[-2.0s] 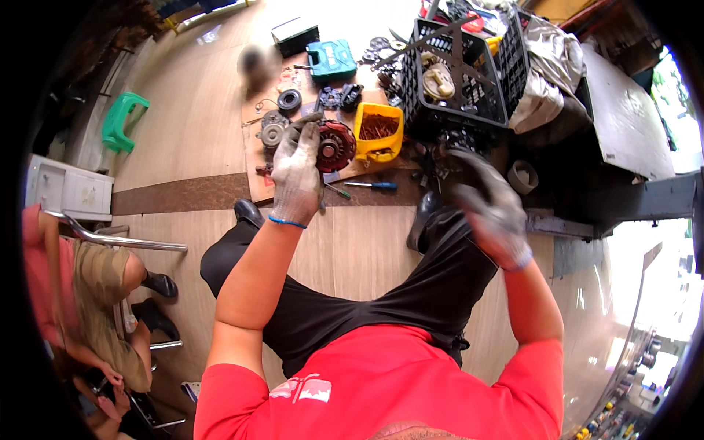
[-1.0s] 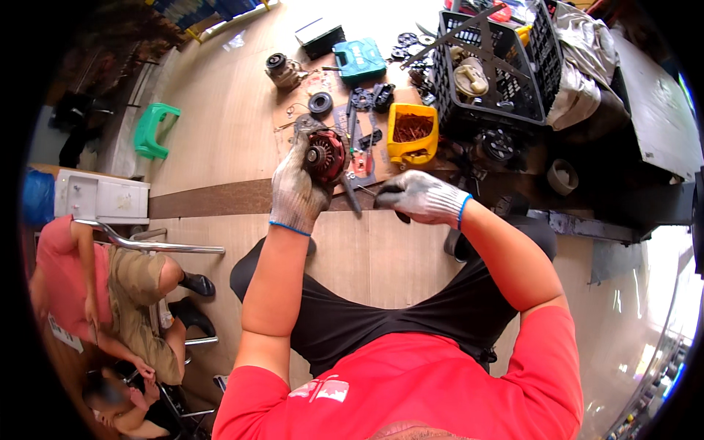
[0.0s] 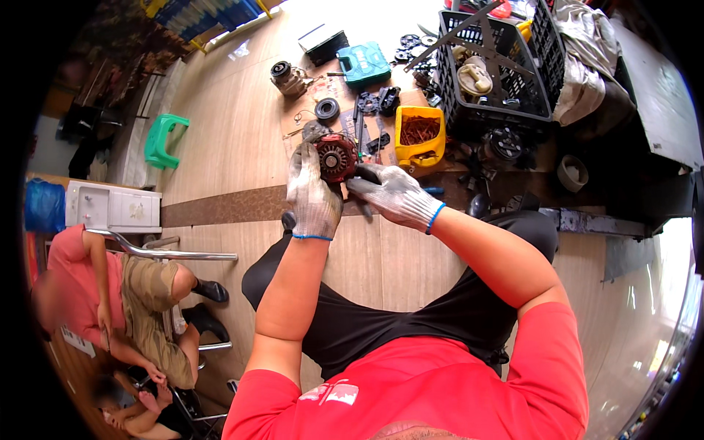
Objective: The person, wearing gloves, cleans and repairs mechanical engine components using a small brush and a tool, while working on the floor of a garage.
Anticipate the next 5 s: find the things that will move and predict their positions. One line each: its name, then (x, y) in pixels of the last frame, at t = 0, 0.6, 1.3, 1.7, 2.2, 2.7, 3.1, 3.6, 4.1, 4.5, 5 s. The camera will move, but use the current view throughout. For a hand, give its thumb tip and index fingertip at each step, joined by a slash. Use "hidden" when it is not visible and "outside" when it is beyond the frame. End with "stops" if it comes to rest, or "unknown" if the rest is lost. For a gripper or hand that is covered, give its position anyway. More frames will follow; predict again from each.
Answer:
red motor armature: (336, 157) (300, 145) (335, 147) (329, 159) (325, 164) (285, 153) (304, 152) (322, 157) (319, 148) (289, 147) (324, 152)
thin copper wire: hidden hidden hidden hidden hidden hidden hidden hidden (409, 277) (395, 265) (375, 249)
left hand: (299, 147)/(311, 139) (268, 139)/(280, 132) (320, 150)/(310, 130) (298, 145)/(305, 133) (297, 139)/(315, 134) (252, 144)/(275, 134) (270, 141)/(285, 131) (292, 143)/(303, 132) (283, 137)/(291, 127) (257, 140)/(268, 131) (293, 140)/(302, 126)
right hand: (357, 190)/(351, 183) (395, 257)/(381, 253) (441, 200)/(431, 165) (347, 179)/(342, 188) (374, 160)/(374, 168) (352, 242)/(345, 249) (357, 193)/(366, 163) (355, 181)/(347, 175) (347, 211)/(345, 223) (353, 259)/(352, 248) (342, 179)/(338, 187)

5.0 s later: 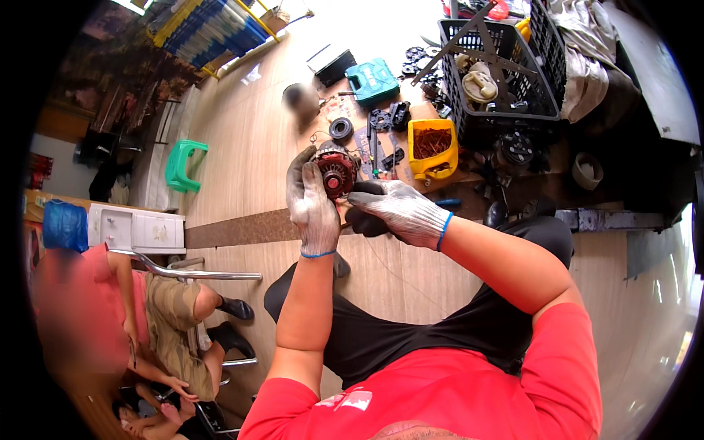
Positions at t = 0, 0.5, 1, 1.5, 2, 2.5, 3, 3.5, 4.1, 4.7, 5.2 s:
red motor armature: (334, 173) (340, 180) (343, 182) (303, 173) (310, 175) (328, 178) (290, 173) (318, 163) (328, 164) (333, 169) (339, 175)
thin copper wire: (387, 264) hidden hidden hidden hidden hidden hidden (484, 272) hidden hidden hidden
left hand: (303, 163)/(312, 150) (315, 165)/(322, 153) (318, 165)/(325, 154) (274, 167)/(296, 159) (278, 167)/(302, 159) (298, 166)/(320, 159) (259, 170)/(276, 159) (292, 153)/(309, 148) (304, 150)/(323, 147) (308, 152)/(320, 146) (316, 158)/(329, 150)
right hand: (351, 199)/(349, 206) (367, 183)/(364, 195) (374, 183)/(372, 193) (376, 232)/(371, 235) (369, 230)/(369, 230) (370, 210)/(359, 204) (379, 260)/(368, 256) (563, 351)/(562, 347) (586, 416)/(587, 417) (373, 142)/(388, 121) (359, 194)/(360, 195)

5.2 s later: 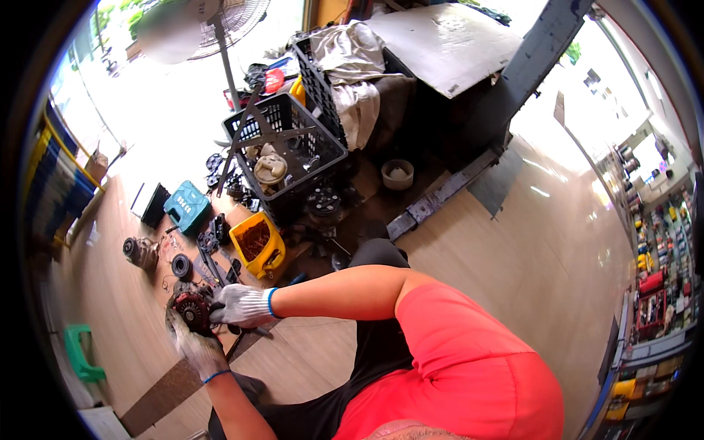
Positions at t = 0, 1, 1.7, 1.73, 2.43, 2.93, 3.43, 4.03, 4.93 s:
red motor armature: (194, 311) (174, 316) (182, 312) (185, 310) (196, 306) (194, 305) (196, 306) (195, 305) (165, 317)
left hand: (171, 306)/(177, 294) (150, 323)/(161, 308) (159, 317)/(161, 304) (162, 315)/(164, 302) (172, 309)/(172, 297) (174, 306)/(172, 298) (176, 308)/(173, 294) (177, 305)/(173, 295) (142, 325)/(144, 314)
right hand: (216, 319)/(218, 319) (249, 330)/(248, 330) (226, 329)/(223, 319) (222, 326)/(220, 319) (219, 312)/(221, 316) (213, 311)/(216, 315) (211, 312)/(213, 317) (215, 301)/(219, 304) (253, 380)/(250, 368)

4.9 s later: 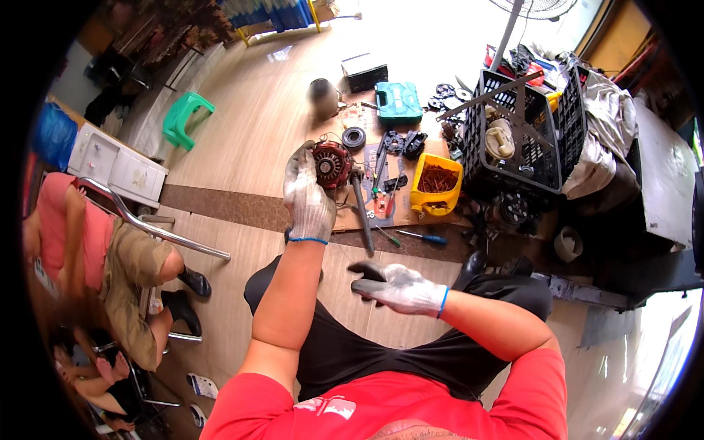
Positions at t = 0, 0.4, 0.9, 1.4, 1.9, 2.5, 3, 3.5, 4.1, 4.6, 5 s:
red motor armature: (331, 164) (361, 172) (366, 183) (376, 181) (338, 175) (318, 164) (360, 176) (364, 179) (365, 159) (355, 159) (338, 165)
thin copper wire: hidden hidden hidden hidden hidden hidden (415, 273) (453, 289) (478, 300) (408, 326) (416, 320)
left hand: (302, 149)/(310, 143) (336, 156)/(344, 144) (350, 160)/(357, 149) (361, 164)/(362, 148) (315, 147)/(338, 147) (287, 150)/(300, 145) (331, 155)/(342, 144) (333, 157)/(341, 147) (341, 142)/(355, 141) (340, 140)/(347, 139) (330, 153)/(344, 148)
right hand: (355, 285)/(356, 270) (368, 210)/(363, 198) (414, 178)/(402, 184) (381, 211)/(369, 217) (390, 215)/(388, 229) (363, 284)/(359, 296) (385, 217)/(380, 200) (390, 206)/(381, 228) (529, 390)/(529, 387) unknown

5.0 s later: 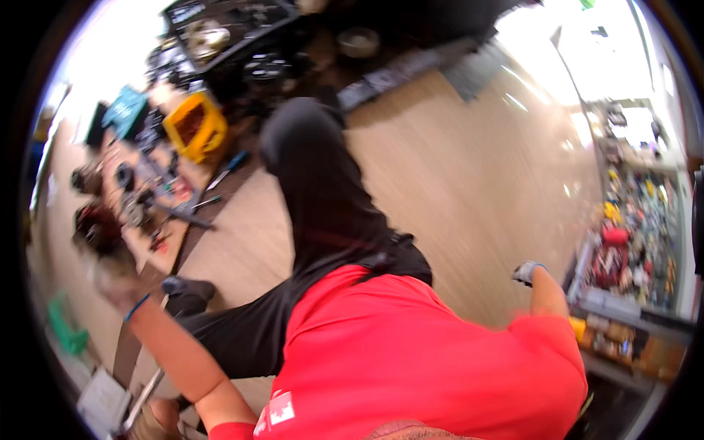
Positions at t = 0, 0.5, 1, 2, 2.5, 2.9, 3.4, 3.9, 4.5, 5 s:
red motor armature: (99, 228) (110, 222) (125, 233) (103, 232) (109, 219) (94, 234) (106, 223) (120, 228) (96, 241) (98, 234)
thin copper wire: (292, 229) (222, 210) hidden hidden hidden hidden (214, 233) hidden hidden hidden
left hand: (86, 231)/(91, 213) (88, 231)/(83, 212) (101, 229)/(104, 215) (82, 252)/(82, 233) (91, 235)/(88, 220) (76, 253)/(75, 238) (84, 237)/(84, 221) (97, 227)/(96, 213) (78, 256)/(81, 239) (78, 249)/(77, 229)
right hand: (521, 279)/(521, 277) (137, 182)/(140, 166) (151, 198)/(144, 199) (140, 216)/(138, 197) (140, 216)/(133, 215) (181, 276)/(186, 282) (138, 239)/(139, 230) (133, 200)/(138, 191) (163, 264)/(172, 274) (145, 244)/(138, 221)

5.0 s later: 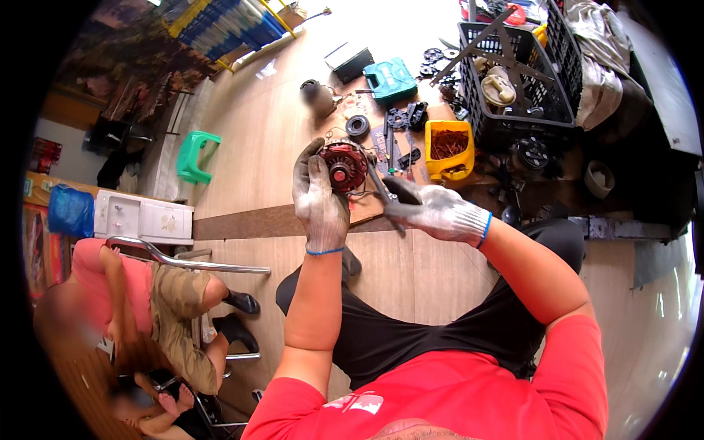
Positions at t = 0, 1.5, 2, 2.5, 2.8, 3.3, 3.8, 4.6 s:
red motor armature: (343, 167) (365, 169) (355, 170) (373, 177) (362, 180) (345, 171) (374, 176) (349, 168)
left hand: (312, 157)/(321, 141) (339, 160)/(342, 141) (328, 157)/(331, 144) (354, 161)/(355, 144) (335, 154)/(352, 149) (313, 155)/(325, 147) (349, 159)/(355, 146) (318, 153)/(329, 141)
right hand: (387, 220)/(385, 193) (385, 191)/(382, 202) (388, 235)/(383, 230) (407, 210)/(391, 202) (410, 200)/(408, 202) (402, 234)/(396, 243) (393, 201)/(381, 194) (388, 243)/(393, 233)

